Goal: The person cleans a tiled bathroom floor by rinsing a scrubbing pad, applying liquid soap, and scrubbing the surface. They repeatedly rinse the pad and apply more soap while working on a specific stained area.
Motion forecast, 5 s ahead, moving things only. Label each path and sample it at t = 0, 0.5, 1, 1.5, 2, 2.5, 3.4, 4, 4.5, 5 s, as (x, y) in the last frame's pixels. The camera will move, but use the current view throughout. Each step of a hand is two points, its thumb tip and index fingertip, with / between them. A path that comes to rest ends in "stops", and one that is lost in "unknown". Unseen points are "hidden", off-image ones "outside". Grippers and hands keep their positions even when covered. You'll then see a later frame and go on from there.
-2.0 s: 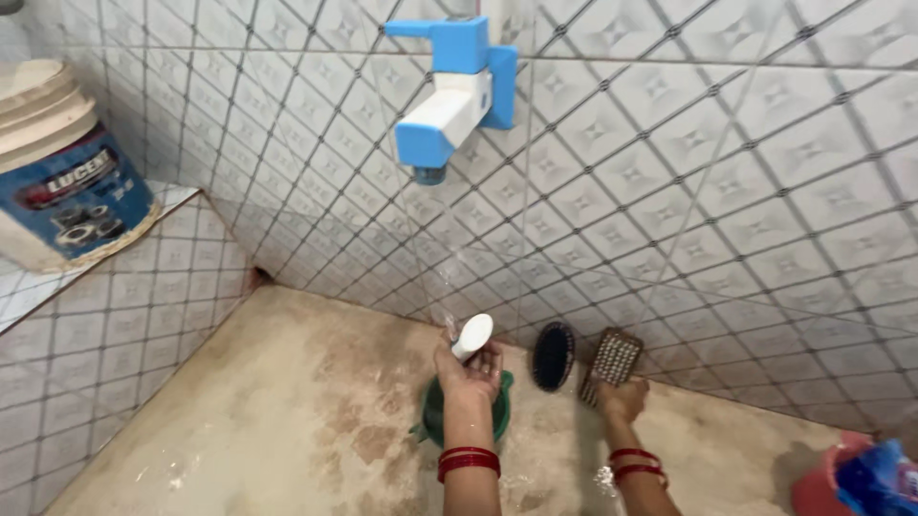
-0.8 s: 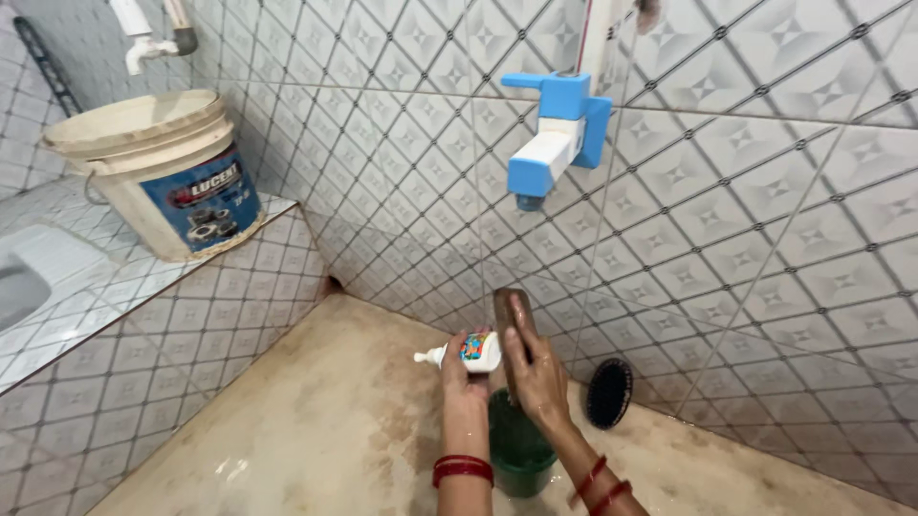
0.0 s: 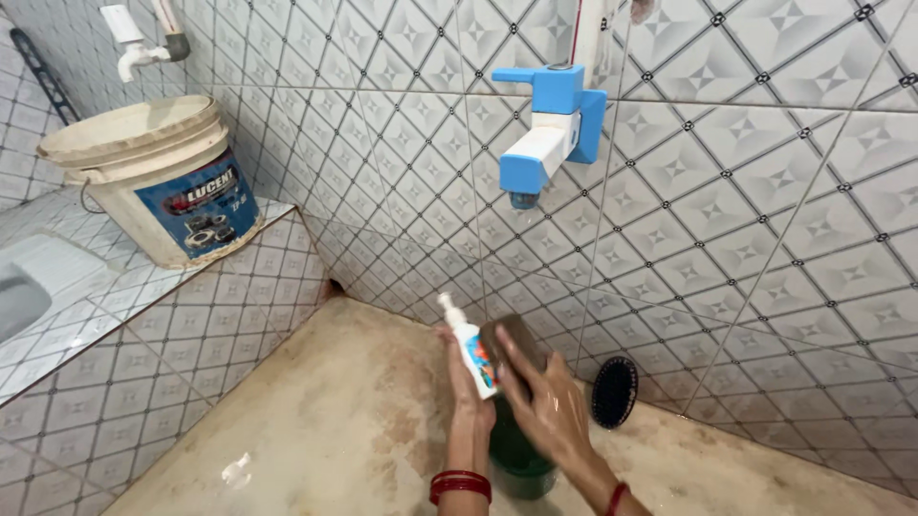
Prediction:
white pump soap bottle with blue label: (475, 354) (496, 372) (478, 375) (460, 325) (470, 379) (490, 360) (481, 371) (466, 329) (494, 375) (488, 369)
brown rectangular scrub brush: (516, 354) (512, 332) (493, 329) (473, 368) (486, 338) (506, 325) (481, 304) (469, 365) (503, 301) (507, 294)
left hand: (442, 337)/(471, 324) (469, 339)/(500, 336) (452, 332)/(472, 326) (401, 349)/(460, 334) (426, 348)/(476, 335) (464, 338)/(488, 336) (458, 329)/(483, 323) (457, 334)/(474, 323) (483, 334)/(489, 315) (500, 355)/(487, 307)
right hand: (503, 364)/(506, 322) (499, 345)/(503, 306) (477, 357)/(479, 307) (462, 405)/(454, 352) (471, 361)/(475, 322) (501, 304)/(494, 290) (467, 327)/(463, 288) (465, 392)/(455, 353) (493, 317)/(495, 285) (501, 309)/(507, 271)

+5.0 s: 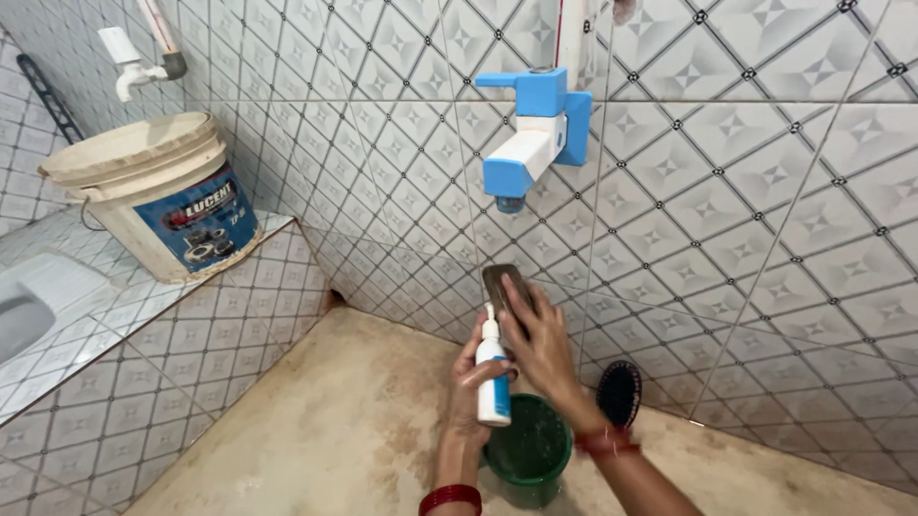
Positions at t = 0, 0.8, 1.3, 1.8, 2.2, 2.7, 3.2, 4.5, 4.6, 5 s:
white pump soap bottle with blue label: (492, 378) (488, 370) (562, 404) (476, 426) outside outside outside outside outside outside
brown rectangular scrub brush: (509, 301) (543, 371) (556, 297) (574, 366) outside outside outside outside outside outside
left hand: (503, 364)/(490, 315) (472, 346)/(490, 323) (584, 386)/(579, 365) (508, 435)/(486, 385) outside outside outside outside outside outside/(345, 515)
right hand: (503, 316)/(508, 278) (547, 367)/(545, 335) (556, 329)/(542, 291) (571, 391)/(564, 350) outside outside outside outside outside/(386, 511) outside

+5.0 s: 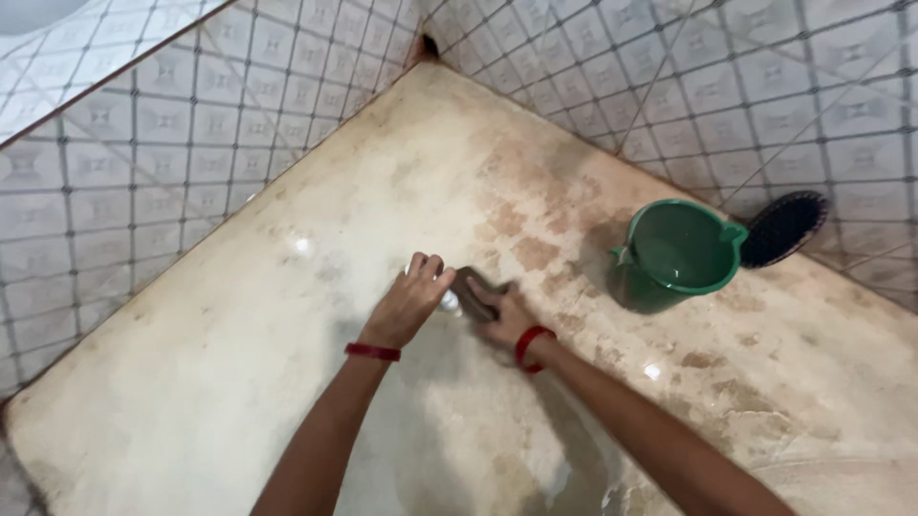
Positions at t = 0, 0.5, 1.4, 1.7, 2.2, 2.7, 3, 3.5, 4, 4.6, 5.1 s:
white pump soap bottle with blue label: (438, 292) (437, 296) (433, 301) (429, 306) (427, 307) (431, 360) (433, 349) (448, 336) (450, 340) (461, 353) (455, 347)
brown rectangular scrub brush: (478, 297) (471, 281) (477, 290) (477, 298) (479, 320) (506, 338) (521, 336) (525, 334) (513, 330) (495, 332) (472, 306)
left hand: (429, 285)/(448, 265) (422, 295)/(441, 277) (414, 297)/(429, 282) (409, 301)/(421, 289) (410, 313)/(415, 300) (424, 377)/(419, 357) (438, 349)/(425, 330) (452, 342)/(443, 330) (444, 359)/(441, 327) (443, 335)/(445, 347) (435, 323)/(443, 344)
right hand: (476, 332)/(464, 282) (482, 318)/(461, 272) (483, 315)/(479, 265) (478, 332)/(476, 276) (465, 364)/(473, 302) (497, 379)/(496, 318) (502, 368)/(515, 313) (530, 372)/(513, 328) (523, 370)/(498, 324) (493, 364)/(490, 326) (470, 331)/(465, 299)

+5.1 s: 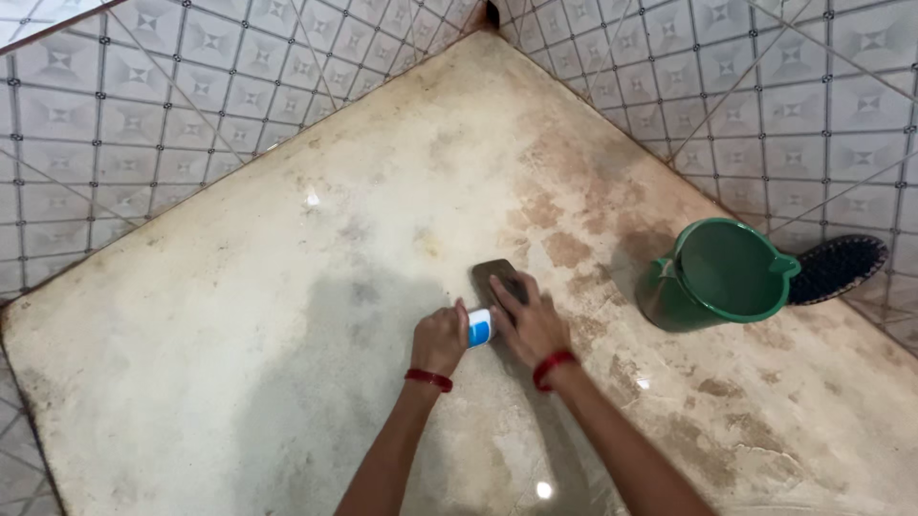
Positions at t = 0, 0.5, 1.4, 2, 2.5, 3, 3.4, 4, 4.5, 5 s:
white pump soap bottle with blue label: (475, 328) (473, 313) (473, 343) (470, 335) (471, 328) (474, 326) (476, 322) (477, 320) (468, 340) (481, 360)
brown rectangular scrub brush: (501, 290) (506, 285) (507, 311) (496, 301) (511, 315) (526, 334) (518, 308) (526, 354) (555, 352) (520, 311)
left hand: (459, 301)/(461, 324) (451, 284)/(453, 309) (479, 363)/(473, 319) (471, 356)/(471, 312) (474, 352)/(471, 307) (474, 348)/(470, 304) (476, 348)/(472, 303) (477, 343)/(472, 301) (471, 352)/(482, 334) (497, 382)/(476, 339)
right hand: (496, 315)/(493, 282) (494, 314)/(495, 274) (497, 332)/(499, 295) (490, 322)/(487, 285) (499, 342)/(501, 299) (511, 355)/(511, 312) (508, 341)/(506, 300) (518, 390)/(516, 340) (541, 376)/(551, 336) (511, 336)/(512, 304)

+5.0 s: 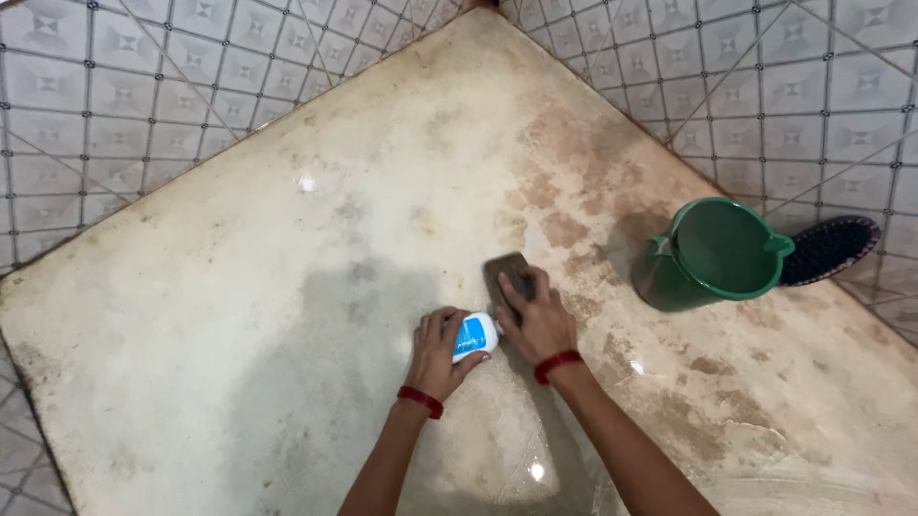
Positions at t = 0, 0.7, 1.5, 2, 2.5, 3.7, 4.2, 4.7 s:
white pump soap bottle with blue label: (472, 335) (472, 331) (479, 317) (467, 324) (481, 309) (481, 311) (495, 315) (476, 319)
brown rectangular scrub brush: (511, 287) (527, 358) (507, 269) (468, 283) (504, 250) (510, 262) (560, 334) (507, 308)
left hand: (487, 357)/(467, 315) (486, 352)/(460, 311) (494, 326)/(477, 302) (482, 307)/(467, 289) (495, 319)/(480, 290) (503, 328)/(484, 291) (500, 306)/(491, 287) (460, 288)/(470, 251)
right hand: (501, 312)/(502, 280) (509, 387)/(510, 342) (498, 305)/(493, 263) (472, 315)/(458, 269) (496, 303)/(490, 256) (513, 318)/(498, 268) (564, 340)/(558, 303) (502, 349)/(495, 290)

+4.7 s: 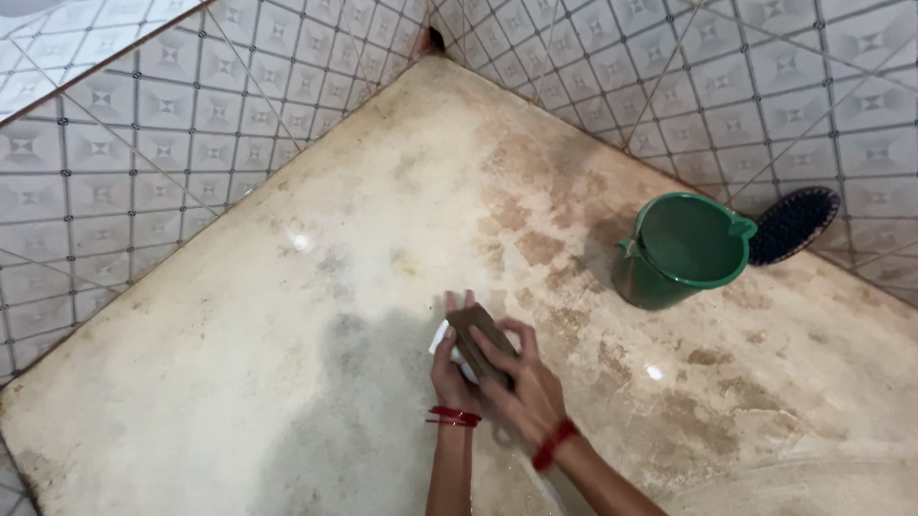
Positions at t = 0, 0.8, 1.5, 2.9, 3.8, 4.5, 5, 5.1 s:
white pump soap bottle with blue label: (459, 360) (448, 334) (458, 349) (480, 365) (498, 360) (499, 346) (473, 336) (474, 333)
brown rectangular scrub brush: (483, 345) (484, 319) (485, 332) (515, 346) (543, 345) (547, 337) (555, 345) (555, 338)
left hand: (438, 332)/(446, 294) (445, 315)/(439, 282) (433, 327)/(448, 298) (503, 372)/(492, 346) (506, 376)/(507, 344) (509, 364)/(498, 336) (483, 369)/(470, 399) (489, 359)/(461, 359)
right hand: (484, 386)/(470, 330) (471, 352)/(481, 311) (472, 373)/(478, 318) (516, 387)/(504, 334) (536, 381)/(532, 332) (537, 372)/(534, 326) (550, 369)/(547, 322) (552, 365)/(551, 319)

